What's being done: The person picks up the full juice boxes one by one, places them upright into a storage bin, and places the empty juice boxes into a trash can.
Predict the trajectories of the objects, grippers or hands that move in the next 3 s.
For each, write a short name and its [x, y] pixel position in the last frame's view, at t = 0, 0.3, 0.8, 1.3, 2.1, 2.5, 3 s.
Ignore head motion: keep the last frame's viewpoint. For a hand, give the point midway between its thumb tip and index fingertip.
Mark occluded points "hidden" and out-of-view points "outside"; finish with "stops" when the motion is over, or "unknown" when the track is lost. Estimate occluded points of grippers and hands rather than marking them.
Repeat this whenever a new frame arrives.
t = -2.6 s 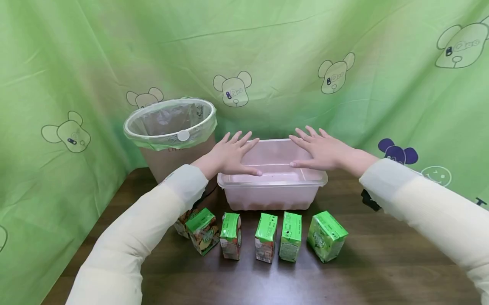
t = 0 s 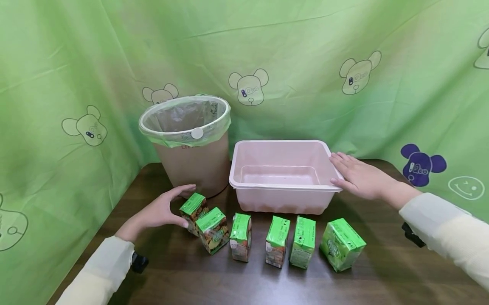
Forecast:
green pineapple juice box: [195, 213] [195, 213] [194, 213] [191, 213] [185, 195] [199, 180] [239, 156]
left hand: [205, 203] [208, 205] [211, 207] [207, 206] [203, 185] [216, 171] [255, 147]

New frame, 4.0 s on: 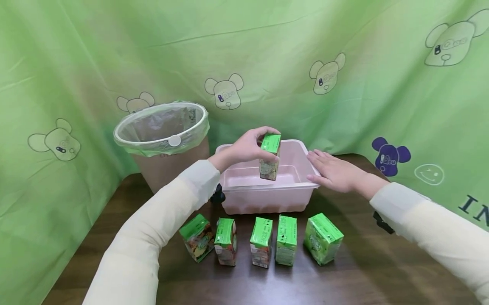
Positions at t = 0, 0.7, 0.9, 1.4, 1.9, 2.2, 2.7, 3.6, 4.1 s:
green pineapple juice box: [270, 156] [280, 164] [282, 165] [286, 169] [289, 171] [287, 173] [287, 174] [283, 175] [283, 175]
left hand: [292, 146] [302, 157] [305, 158] [307, 165] [309, 171] [307, 172] [306, 174] [302, 172] [291, 159]

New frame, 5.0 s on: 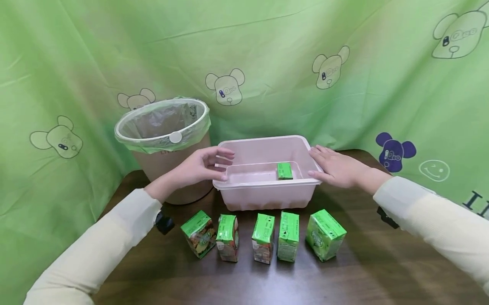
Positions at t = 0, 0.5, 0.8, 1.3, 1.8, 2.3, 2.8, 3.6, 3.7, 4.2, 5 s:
green pineapple juice box: [199, 235] [199, 235] [199, 235] [199, 235] [199, 233] [199, 233] [191, 222] [194, 194] [197, 191] [221, 169] [254, 152]
left hand: [244, 165] [216, 199] [209, 214] [212, 226] [216, 231] [214, 229] [207, 217] [208, 182] [212, 178] [237, 155] [272, 143]

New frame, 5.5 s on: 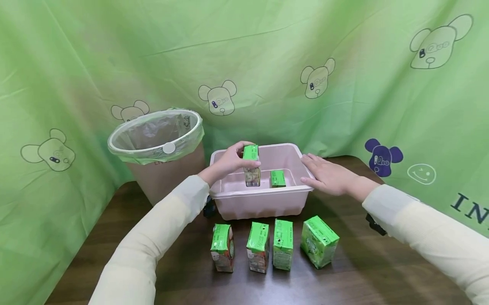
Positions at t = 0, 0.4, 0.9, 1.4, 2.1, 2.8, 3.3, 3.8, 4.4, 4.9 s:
green pineapple juice box: [252, 165] [256, 171] [261, 174] [261, 176] stops
left hand: [271, 155] [276, 164] [279, 172] [279, 176] [280, 178] [279, 180] [278, 175] [271, 168] [254, 167] [244, 183]

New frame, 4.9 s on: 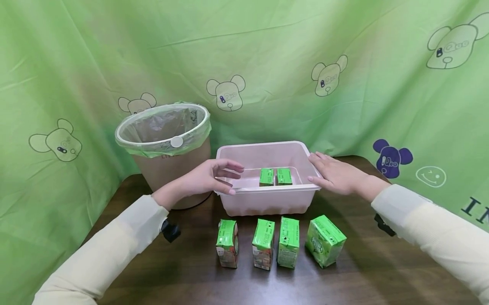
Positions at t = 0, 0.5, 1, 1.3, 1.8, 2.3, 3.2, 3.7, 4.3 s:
green and red juice box: [228, 243] [228, 243] [228, 243] [228, 243] [228, 243] [228, 242] [231, 222] [231, 195] [236, 163]
left hand: [252, 180] [248, 207] [246, 226] [245, 233] [247, 237] [247, 235] [248, 211] [248, 181] [253, 148]

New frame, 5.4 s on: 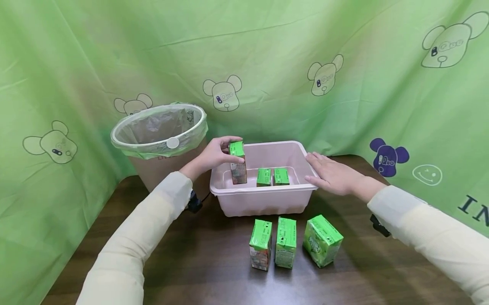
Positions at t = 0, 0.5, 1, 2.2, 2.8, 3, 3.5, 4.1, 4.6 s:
green and red juice box: [238, 162] [240, 168] [243, 171] [247, 177] stops
left hand: [256, 149] [259, 158] [262, 164] [267, 177] [267, 177] [266, 177] [265, 175] [263, 162] [253, 156]

